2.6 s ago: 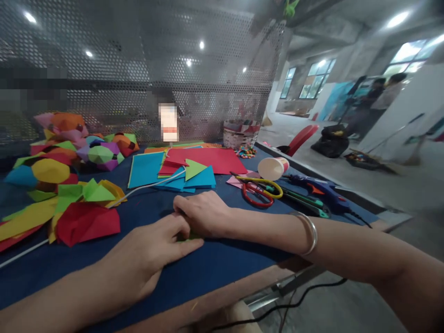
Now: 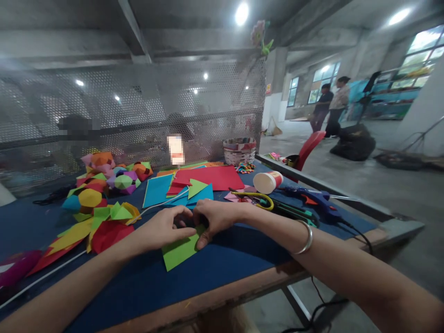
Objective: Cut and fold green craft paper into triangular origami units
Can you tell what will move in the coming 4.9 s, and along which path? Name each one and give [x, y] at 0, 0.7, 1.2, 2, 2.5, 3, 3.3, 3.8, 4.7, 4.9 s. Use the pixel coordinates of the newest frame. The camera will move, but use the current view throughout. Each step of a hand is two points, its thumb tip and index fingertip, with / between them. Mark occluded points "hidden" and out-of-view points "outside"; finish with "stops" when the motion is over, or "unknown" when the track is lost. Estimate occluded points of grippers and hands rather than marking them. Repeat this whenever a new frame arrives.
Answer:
green craft paper sheet: [182, 249] [173, 236] [168, 234] [157, 220] [157, 223] [157, 223] [158, 223] [155, 227] stops
red and yellow handled scissors: [254, 198] [254, 198] [242, 203] [182, 204] [184, 215] [184, 215] [185, 215] [184, 218] [187, 219] [188, 220]
left hand: [196, 230]/[194, 221] [189, 223]/[183, 230] [183, 220]/[187, 216] [168, 197]/[171, 201] [168, 200]/[170, 205] [169, 200]/[173, 202] [169, 200]/[171, 203] [171, 205]/[173, 204] [171, 207]/[172, 208] [170, 208]/[171, 210]
right hand: [199, 251]/[200, 231] [201, 193]/[198, 194] [250, 205]/[242, 196] [161, 203]/[177, 207] [165, 219]/[185, 215] [166, 227]/[189, 218] [166, 229]/[186, 218] [163, 234]/[188, 221] [165, 230]/[193, 220] [168, 231]/[195, 221]

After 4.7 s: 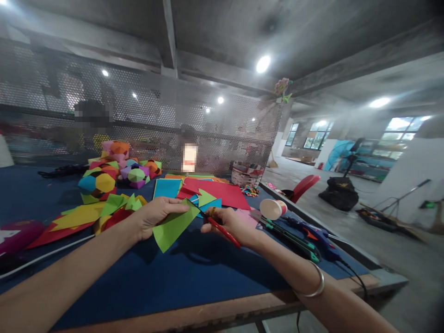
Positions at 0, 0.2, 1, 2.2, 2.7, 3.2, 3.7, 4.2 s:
green craft paper sheet: [175, 226] [175, 226] [178, 231] [193, 211] [186, 229] [184, 233] [180, 228] [177, 228]
red and yellow handled scissors: [215, 224] [215, 225] [215, 226] [219, 215] [222, 212] [222, 212] [220, 210] [219, 220]
left hand: [194, 209]/[193, 211] [195, 210]/[194, 212] [200, 217]/[200, 217] [185, 197]/[185, 182] [203, 208]/[200, 212] [204, 211]/[197, 215] [199, 206]/[193, 208] [199, 207]/[194, 208]
right hand: [194, 229]/[214, 227] [197, 231]/[215, 228] [194, 235]/[211, 232] [202, 214]/[207, 209] [207, 201]/[210, 209] [201, 215]/[210, 204] [203, 209]/[208, 208] [200, 227]/[214, 227]

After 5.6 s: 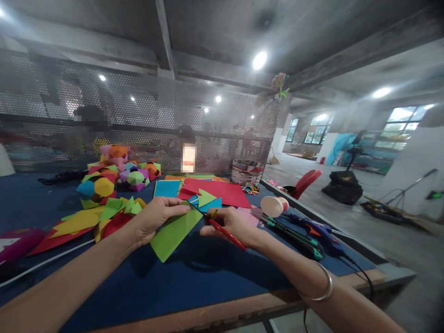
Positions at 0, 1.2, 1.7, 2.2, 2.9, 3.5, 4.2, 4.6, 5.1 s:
green craft paper sheet: [175, 233] [176, 240] [176, 240] [179, 236] [191, 227] [190, 202] [170, 193] stops
red and yellow handled scissors: [217, 226] [215, 231] [215, 231] [240, 204] [223, 213] [228, 211] [220, 221] [217, 226] [217, 226]
left hand: [196, 210]/[192, 212] [200, 219]/[198, 217] [201, 219]/[199, 218] [198, 211]/[195, 216] [197, 235]/[198, 226] [206, 210]/[201, 207] [192, 199]/[184, 199] [192, 200]/[185, 198] [193, 203]/[187, 200]
right hand: [193, 234]/[216, 230] [191, 237]/[215, 233] [192, 237]/[217, 232] [229, 204]/[241, 204] [206, 220]/[214, 207] [205, 214]/[217, 205] [199, 219]/[211, 225] [195, 231]/[213, 231] [195, 230]/[214, 234]

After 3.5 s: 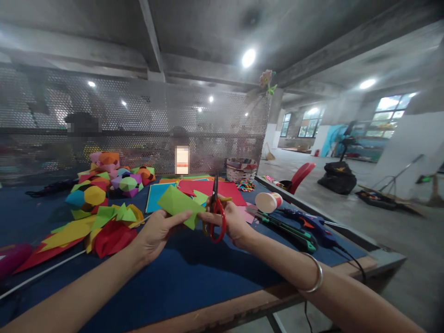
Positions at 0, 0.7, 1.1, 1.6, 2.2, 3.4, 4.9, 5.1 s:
green craft paper sheet: [180, 205] [160, 198] [161, 199] [162, 200] [162, 200] [170, 205] [186, 226] [189, 226]
red and yellow handled scissors: [216, 212] [212, 222] [210, 227] [210, 227] [211, 226] [252, 217] stops
left hand: [197, 212]/[193, 209] [183, 202]/[174, 202] [182, 203]/[175, 201] [183, 205]/[177, 203] [184, 205]/[175, 204] [186, 209]/[180, 214] [180, 218]/[180, 204] [180, 220]/[183, 202]
right hand: [195, 216]/[208, 206] [189, 221]/[203, 226] [185, 234]/[205, 232] [186, 232]/[207, 235] [186, 233]/[208, 234] [201, 212]/[198, 208] [205, 223]/[203, 230] [210, 217]/[208, 225]

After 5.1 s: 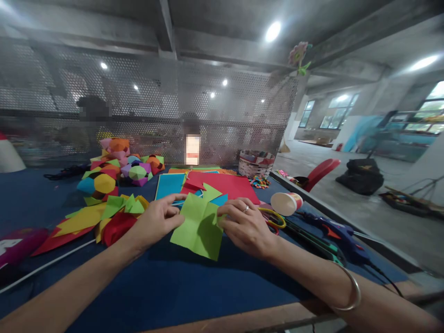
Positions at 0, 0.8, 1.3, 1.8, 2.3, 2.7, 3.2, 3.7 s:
green craft paper sheet: [198, 227] [195, 255] [198, 265] [199, 254] stops
left hand: [189, 220]/[192, 198] [185, 282]/[181, 255] [187, 278]/[192, 288] [181, 251]/[178, 263] [180, 243]/[173, 260] [181, 242]/[172, 259] [180, 246]/[176, 246] [188, 256]/[203, 269]
right hand: [221, 219]/[219, 227] [215, 254]/[216, 266] [210, 276]/[216, 288] [206, 244]/[221, 255] [211, 247]/[222, 254] [212, 246]/[221, 254] [215, 249]/[219, 252] [215, 249]/[219, 253]

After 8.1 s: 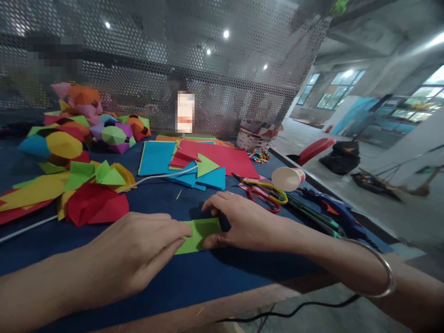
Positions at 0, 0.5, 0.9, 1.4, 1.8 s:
green craft paper sheet: [194, 235] [190, 212] [193, 211] [185, 199] [188, 200]
left hand: [178, 237]/[193, 240] [193, 215]/[187, 223] [167, 209]/[186, 220] [176, 194]/[170, 171] [169, 175]/[190, 189]
right hand: [204, 246]/[205, 216] [199, 221]/[205, 215] [217, 204]/[214, 210] [216, 201]/[211, 211] [218, 210]/[204, 216]

